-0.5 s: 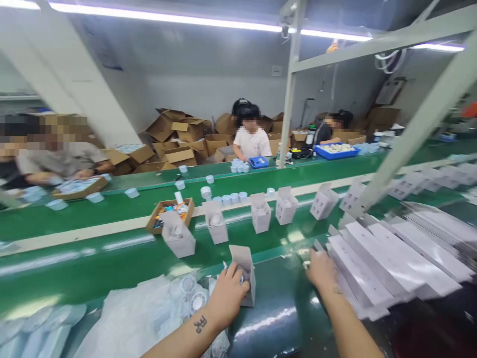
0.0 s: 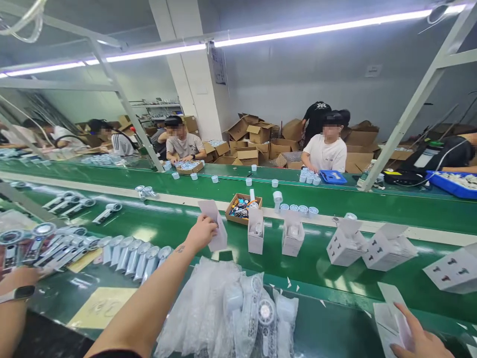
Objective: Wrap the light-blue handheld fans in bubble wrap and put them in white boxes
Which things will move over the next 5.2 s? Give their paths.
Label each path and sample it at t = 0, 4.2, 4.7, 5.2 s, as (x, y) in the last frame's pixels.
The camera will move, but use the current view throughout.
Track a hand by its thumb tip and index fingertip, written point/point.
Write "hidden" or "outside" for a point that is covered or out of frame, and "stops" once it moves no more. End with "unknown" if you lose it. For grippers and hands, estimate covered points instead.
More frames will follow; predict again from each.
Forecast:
white cardboard box: (215, 227) (239, 230) stops
white cardboard box: (394, 323) (207, 230) stops
bubble-wrapped light-blue fan: hidden hidden (278, 304) (276, 281)

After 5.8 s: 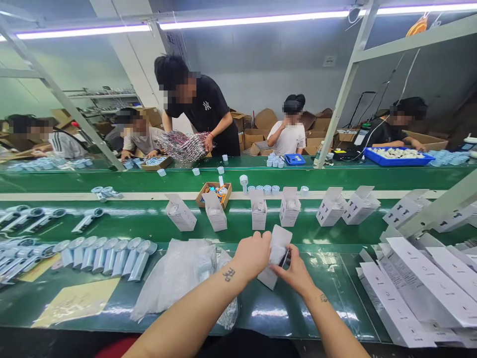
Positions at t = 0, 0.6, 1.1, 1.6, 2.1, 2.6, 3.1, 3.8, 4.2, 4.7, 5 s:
white cardboard box: (275, 259) (279, 256) (192, 226) (163, 218) (173, 215) stops
bubble-wrapped light-blue fan: (274, 255) (270, 264) (170, 227) (144, 215) (137, 213) hidden hidden hidden hidden hidden hidden
bubble-wrapped light-blue fan: (205, 271) (205, 271) (205, 271) (207, 273) (208, 275) (210, 278) (233, 268) (245, 266) stops
bubble-wrapped light-blue fan: (226, 293) (226, 293) (226, 293) (226, 293) (226, 293) (226, 293) (248, 272) (261, 271) stops
light-blue handheld fan: (142, 260) (142, 260) (142, 260) (142, 266) (155, 257) (257, 284) (257, 292) (268, 291) (220, 295) (208, 295) (220, 301)
bubble wrap bag: hidden hidden hidden hidden hidden hidden hidden (195, 281) (178, 266) (214, 258) (203, 275)
left hand: (268, 248)/(267, 243) (272, 283)/(268, 282) (110, 276)/(116, 282) (140, 284)/(140, 282) (148, 268)/(159, 276) (216, 286)/(211, 280) (240, 288)/(238, 274) (208, 256)/(206, 254) (205, 259)/(207, 262) (207, 274)/(207, 277) (206, 265)/(209, 270)

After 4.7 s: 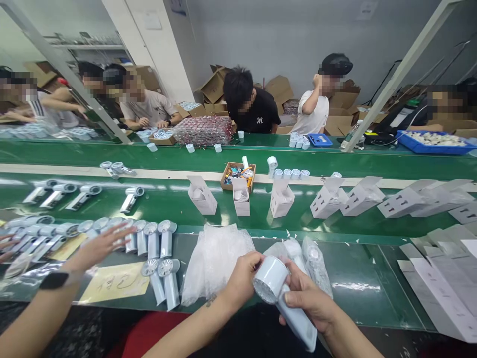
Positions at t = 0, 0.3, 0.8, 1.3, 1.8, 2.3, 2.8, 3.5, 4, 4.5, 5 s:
light-blue handheld fan: (283, 298) (291, 301) (305, 312) (314, 293) (280, 267) (289, 253) stops
light-blue handheld fan: (170, 281) (170, 281) (170, 281) (170, 281) (167, 281) (232, 273) (293, 299) (297, 306) (304, 296) (295, 287) (302, 311)
bubble wrap bag: (274, 255) (264, 272) (282, 277) (311, 291) (280, 270) (288, 254) stops
bubble wrap bag: hidden hidden hidden (242, 264) (242, 264) (243, 262) (244, 261) (267, 269) (270, 250) (268, 261) (287, 304)
left hand: (268, 270)/(267, 273) (263, 260)/(264, 264) (280, 296)/(294, 296) (298, 301)/(307, 303) (178, 277)/(171, 283) (229, 266)/(229, 276) (240, 276)/(245, 279) (269, 281)/(271, 288) (282, 293)/(280, 295) (282, 282)/(284, 285) (288, 317)/(297, 317)
right hand: (286, 302)/(272, 260) (285, 293)/(277, 277) (294, 285)/(292, 280) (324, 279)/(318, 289) (278, 272)/(279, 254) (250, 254)/(243, 262) (285, 281)/(282, 281) (286, 283)/(283, 271) (296, 277)/(298, 275) (292, 276)/(293, 280) (298, 274)/(290, 283)

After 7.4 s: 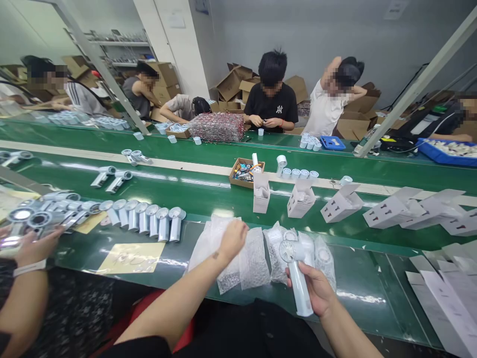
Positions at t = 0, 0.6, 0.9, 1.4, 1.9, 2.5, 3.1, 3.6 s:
white cardboard box: hidden hidden hidden hidden hidden hidden (414, 237) (374, 267)
light-blue handheld fan: (297, 275) (284, 292) (291, 301) (312, 323) (326, 318) (412, 275) (391, 228) (407, 244)
bubble wrap bag: (253, 259) (264, 254) (278, 246) (285, 260) (340, 321) (454, 287) (414, 233) (426, 246)
left hand: (252, 239)/(252, 243) (264, 262)/(264, 268) (264, 271)/(269, 278) (291, 283)/(290, 291) (329, 295)/(317, 294) (402, 276)/(397, 260) (396, 214)/(374, 209) (404, 230)/(380, 228)
right hand: (297, 263)/(294, 264) (281, 288)/(273, 273) (283, 287)/(282, 278) (309, 288)/(313, 300) (351, 329)/(355, 341) (447, 270)/(435, 271) (449, 261)/(445, 236) (390, 270)/(394, 243)

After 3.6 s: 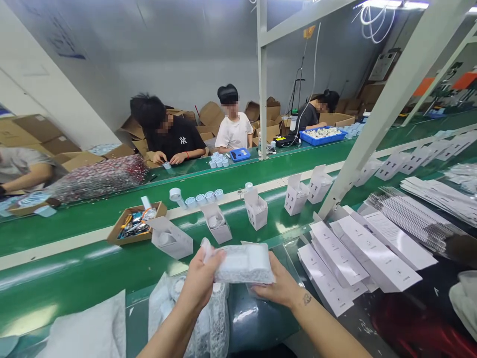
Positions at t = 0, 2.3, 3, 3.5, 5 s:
white cardboard box: (257, 283) (99, 264) (164, 242) stops
white cardboard box: hidden (261, 265) (244, 269) (238, 277) (233, 276)
light-blue handheld fan: (137, 331) (137, 331) (157, 318) (159, 328) (225, 281)
light-blue handheld fan: (237, 264) hidden (117, 257) hidden hidden
bubble wrap bag: (118, 343) (118, 343) (157, 322) (159, 328) (225, 281)
bubble wrap bag: (238, 265) hidden (117, 257) hidden hidden
left hand: (226, 254)/(217, 257) (99, 275)/(110, 271) (174, 316)/(166, 321) (166, 331)/(161, 329) (228, 275)/(229, 270)
right hand: (257, 286)/(255, 254) (249, 277)/(260, 257) (245, 291)/(242, 262) (250, 292)/(237, 266) (243, 299)/(229, 266)

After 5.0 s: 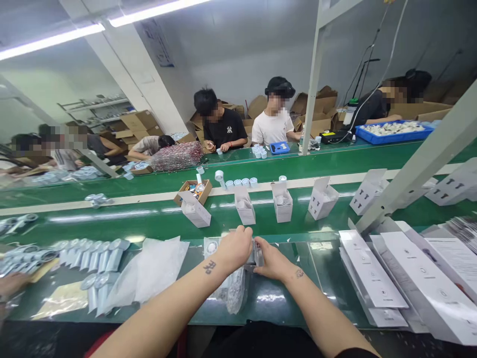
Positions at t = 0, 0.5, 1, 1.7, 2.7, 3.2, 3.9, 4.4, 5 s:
white cardboard box: (253, 254) (255, 251) (257, 257) (266, 243) (173, 212) stops
white cardboard box: hidden hidden hidden hidden (260, 252) (251, 252) (260, 251) (193, 250) (150, 216)
light-blue handheld fan: (212, 255) (212, 255) (212, 255) (212, 255) (212, 255) (199, 268) (260, 253) hidden hidden
light-blue handheld fan: (244, 249) (258, 245) (265, 244) (265, 242) (167, 213) hidden hidden hidden hidden
bubble wrap bag: (212, 255) (212, 255) (212, 255) (212, 255) (212, 255) (196, 274) (260, 253) hidden hidden
bubble wrap bag: (244, 249) (258, 245) (265, 244) (265, 242) (167, 213) hidden hidden hidden hidden
left hand: (248, 247)/(250, 244) (258, 256)/(252, 256) (245, 261)/(255, 240) (262, 258)/(264, 260) (186, 239)/(188, 237) (199, 263)/(206, 258) (259, 267)/(262, 258) (173, 251)/(172, 260) (144, 218)/(148, 221)
right hand: (258, 272)/(251, 242) (263, 268)/(255, 241) (261, 249)/(265, 237) (340, 240)/(342, 234) (260, 266)/(266, 247) (257, 268)/(258, 242) (271, 267)/(265, 239) unknown

